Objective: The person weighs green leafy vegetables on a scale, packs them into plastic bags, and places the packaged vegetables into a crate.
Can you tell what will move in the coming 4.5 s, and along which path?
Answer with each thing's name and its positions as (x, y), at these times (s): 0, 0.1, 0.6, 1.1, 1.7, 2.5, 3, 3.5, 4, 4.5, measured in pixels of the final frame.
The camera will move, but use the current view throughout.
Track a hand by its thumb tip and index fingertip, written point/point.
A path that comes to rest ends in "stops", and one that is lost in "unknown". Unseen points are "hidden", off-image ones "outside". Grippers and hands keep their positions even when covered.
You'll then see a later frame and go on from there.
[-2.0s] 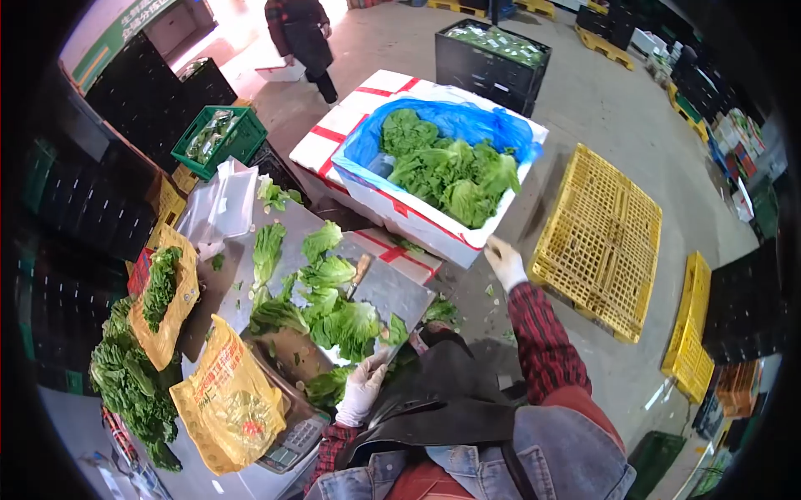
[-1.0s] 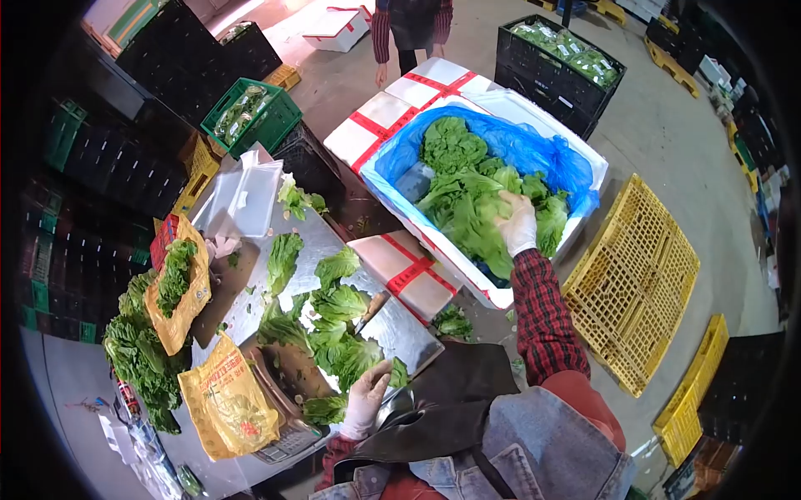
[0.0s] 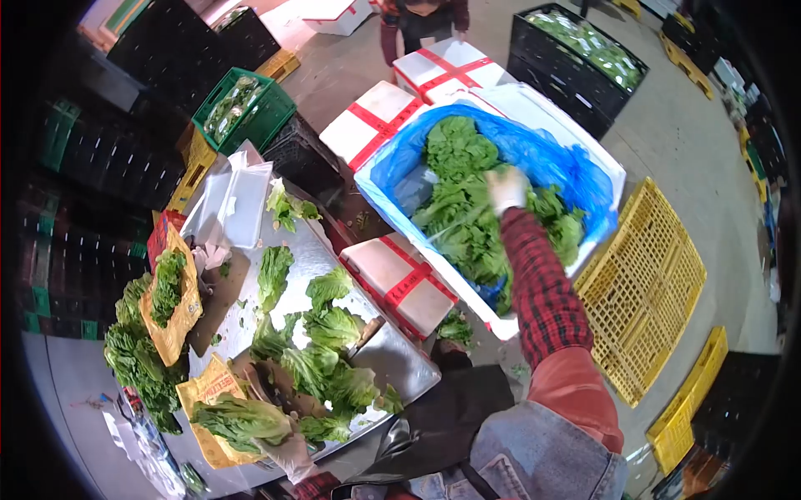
lettuce head: (244, 421) (258, 419) (263, 405) (205, 428) (223, 410) (218, 417) stops
lettuce head: (511, 197) (508, 195) (488, 216) (304, 302) (229, 407) stops
lettuce head: (563, 234) (563, 234) (563, 234) (563, 234) (563, 234) (563, 234) (563, 234) (545, 222) (417, 268) (228, 448)
loose lettuce leaf: hidden hidden hidden hidden hidden (500, 284) (442, 253) hidden hidden hidden
left hand: (252, 435)/(253, 420) (263, 434)/(269, 416) (265, 425)/(275, 404) (213, 455)/(210, 445) (213, 446)/(211, 435) (225, 449)/(203, 449) (254, 414)/(226, 405) (251, 421)/(226, 415) (277, 413)/(275, 382) (241, 478)/(240, 452)
right hand: (487, 172)/(508, 170) (511, 174)/(528, 180) (484, 212)/(492, 186) (336, 329)/(298, 298) (251, 433)/(233, 436) (520, 280)/(560, 234) (450, 264)/(447, 258) (536, 242)/(549, 215) (434, 253)/(413, 237) (245, 476)/(232, 454)

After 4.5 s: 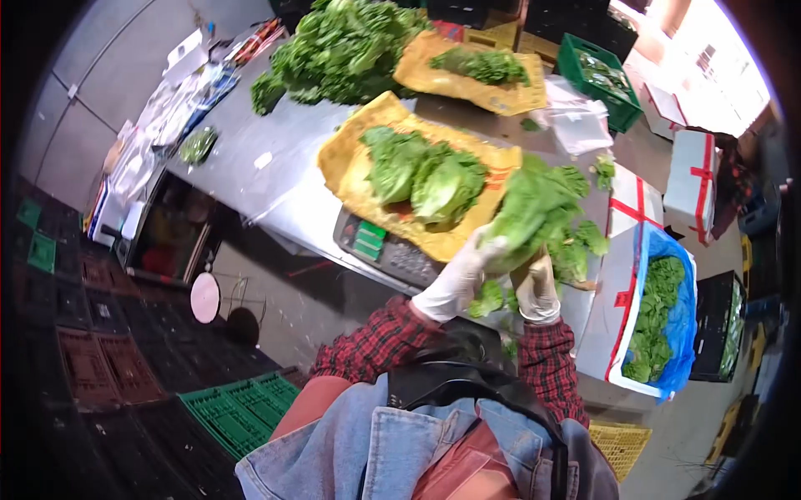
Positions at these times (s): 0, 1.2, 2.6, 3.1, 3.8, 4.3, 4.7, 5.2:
yellow printed sack sheet: (413, 179) (407, 176) (301, 215) (284, 228) (287, 226) (292, 231) (290, 229) (286, 226)
lettuce head: (532, 212) (432, 166) hidden hidden hidden hidden hidden hidden
clear plastic bag with label: (264, 162) (264, 162) (264, 162) (252, 161) (242, 158) (256, 164) (256, 170) (272, 157)
left hand: (501, 241)/(503, 223) (338, 140)/(341, 134) (271, 184)/(270, 182) (264, 181)/(267, 180) (250, 188)/(259, 170) (254, 193)/(265, 179) (260, 192)/(273, 178) (275, 189)/(285, 166)
right hand: (545, 252)/(534, 221) (484, 198)/(470, 184) (272, 214)/(296, 172) (260, 220)/(293, 191) (258, 220)/(297, 195) (266, 227)/(307, 210) (262, 226)/(301, 207) (255, 230)/(284, 200)

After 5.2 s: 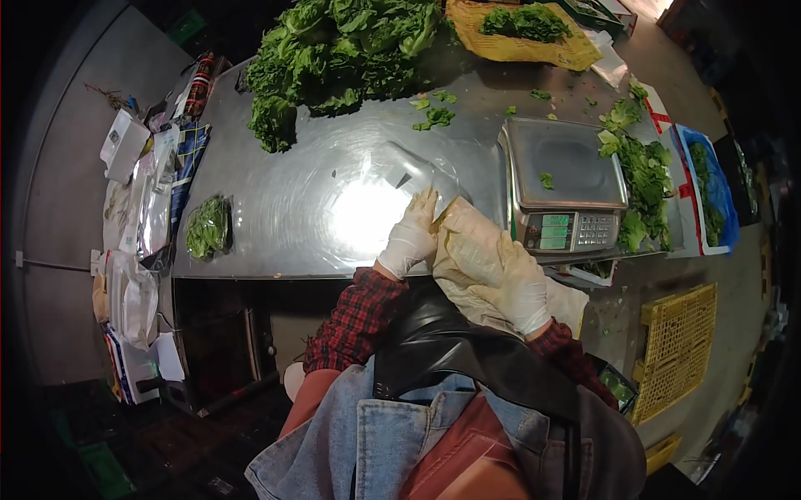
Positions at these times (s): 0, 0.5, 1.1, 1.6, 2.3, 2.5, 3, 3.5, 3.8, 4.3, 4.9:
yellow printed sack sheet: (486, 262) (484, 262) (478, 267) (476, 256) (437, 230) (438, 225) (458, 238) (477, 196) (550, 130) (574, 139) (572, 153)
clear plastic bag with label: (413, 187) (413, 193) (426, 198) (457, 211) (419, 198) (423, 193) (454, 231) (435, 229) (449, 234) (446, 238) (433, 266)
left hand: (435, 227)/(434, 192) (440, 234)/(431, 196) (429, 238)/(429, 198) (470, 289)/(492, 253) (425, 246)/(412, 225) (398, 227)/(382, 208) (392, 227)/(398, 222) (381, 199)/(371, 170) (404, 214)/(396, 185) (406, 267)/(411, 261) (410, 281)/(406, 280)
right hand: (478, 290)/(510, 234) (476, 302)/(504, 242) (475, 305)/(501, 245) (484, 280)/(522, 238) (458, 213)/(461, 210) (462, 207)/(458, 207) (522, 225)/(519, 201) (475, 217)/(472, 186) (670, 138)/(681, 123) (581, 198)/(576, 183) (407, 286)/(414, 282)

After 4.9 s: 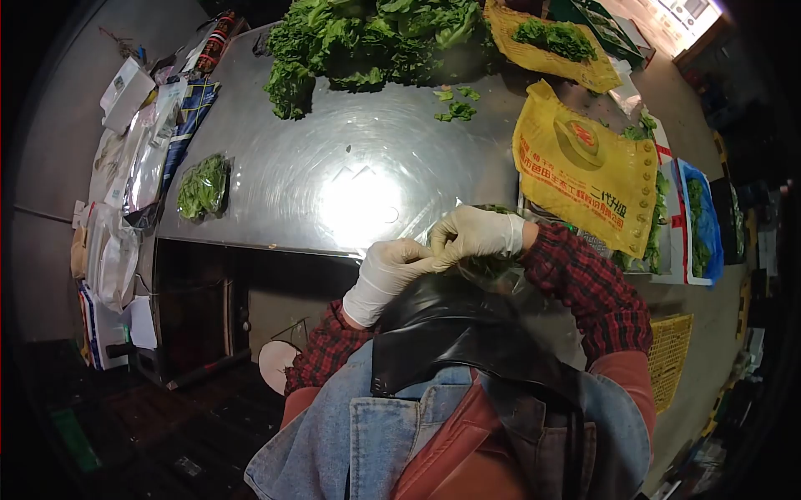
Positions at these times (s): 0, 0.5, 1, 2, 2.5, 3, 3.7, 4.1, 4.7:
clear plastic bag with label: (478, 246) (484, 235) (516, 229) (493, 242) (585, 295) (643, 395) (556, 466) (538, 455) (584, 455)
left hand: (435, 263)/(430, 262) (429, 267)/(422, 264) (415, 243)/(410, 244) (416, 241)/(409, 245) (454, 269)/(457, 242) (612, 358)/(613, 346) (579, 417)/(581, 409) (589, 418)/(592, 409) (631, 204)/(644, 183)
right hand: (437, 266)/(442, 263) (625, 216)/(627, 160) (552, 245)/(547, 234) (525, 243)/(527, 249) (496, 288)/(513, 246) (588, 381)/(586, 372) (534, 451)/(522, 466) (525, 445)/(518, 461) (600, 368)/(598, 365)

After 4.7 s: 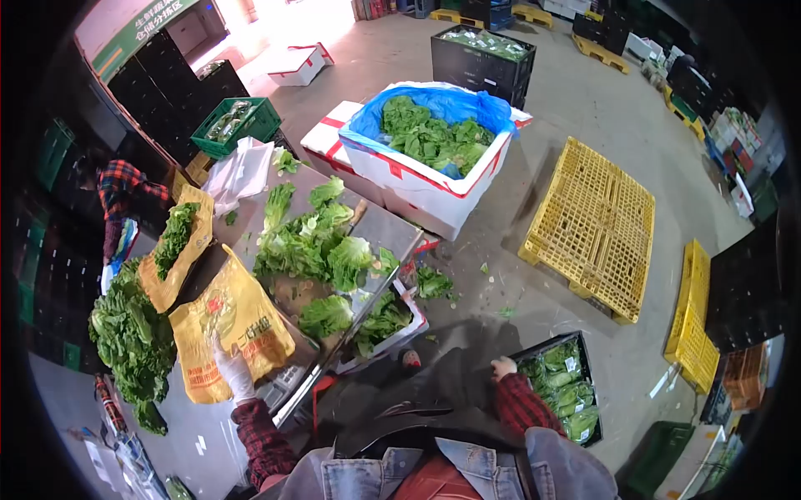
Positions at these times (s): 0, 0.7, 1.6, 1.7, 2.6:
lettuce head: (468, 157) (456, 154) (253, 244) (210, 283) (239, 256)
left hand: (230, 343)/(211, 327) (245, 306)/(221, 294) (258, 261)/(246, 261) (231, 291)/(221, 293) (262, 269)/(231, 261)
right hand: (490, 361)/(491, 357) (461, 161)/(457, 147) (287, 173)/(280, 197) (299, 167)/(289, 189) (405, 230)/(415, 223)

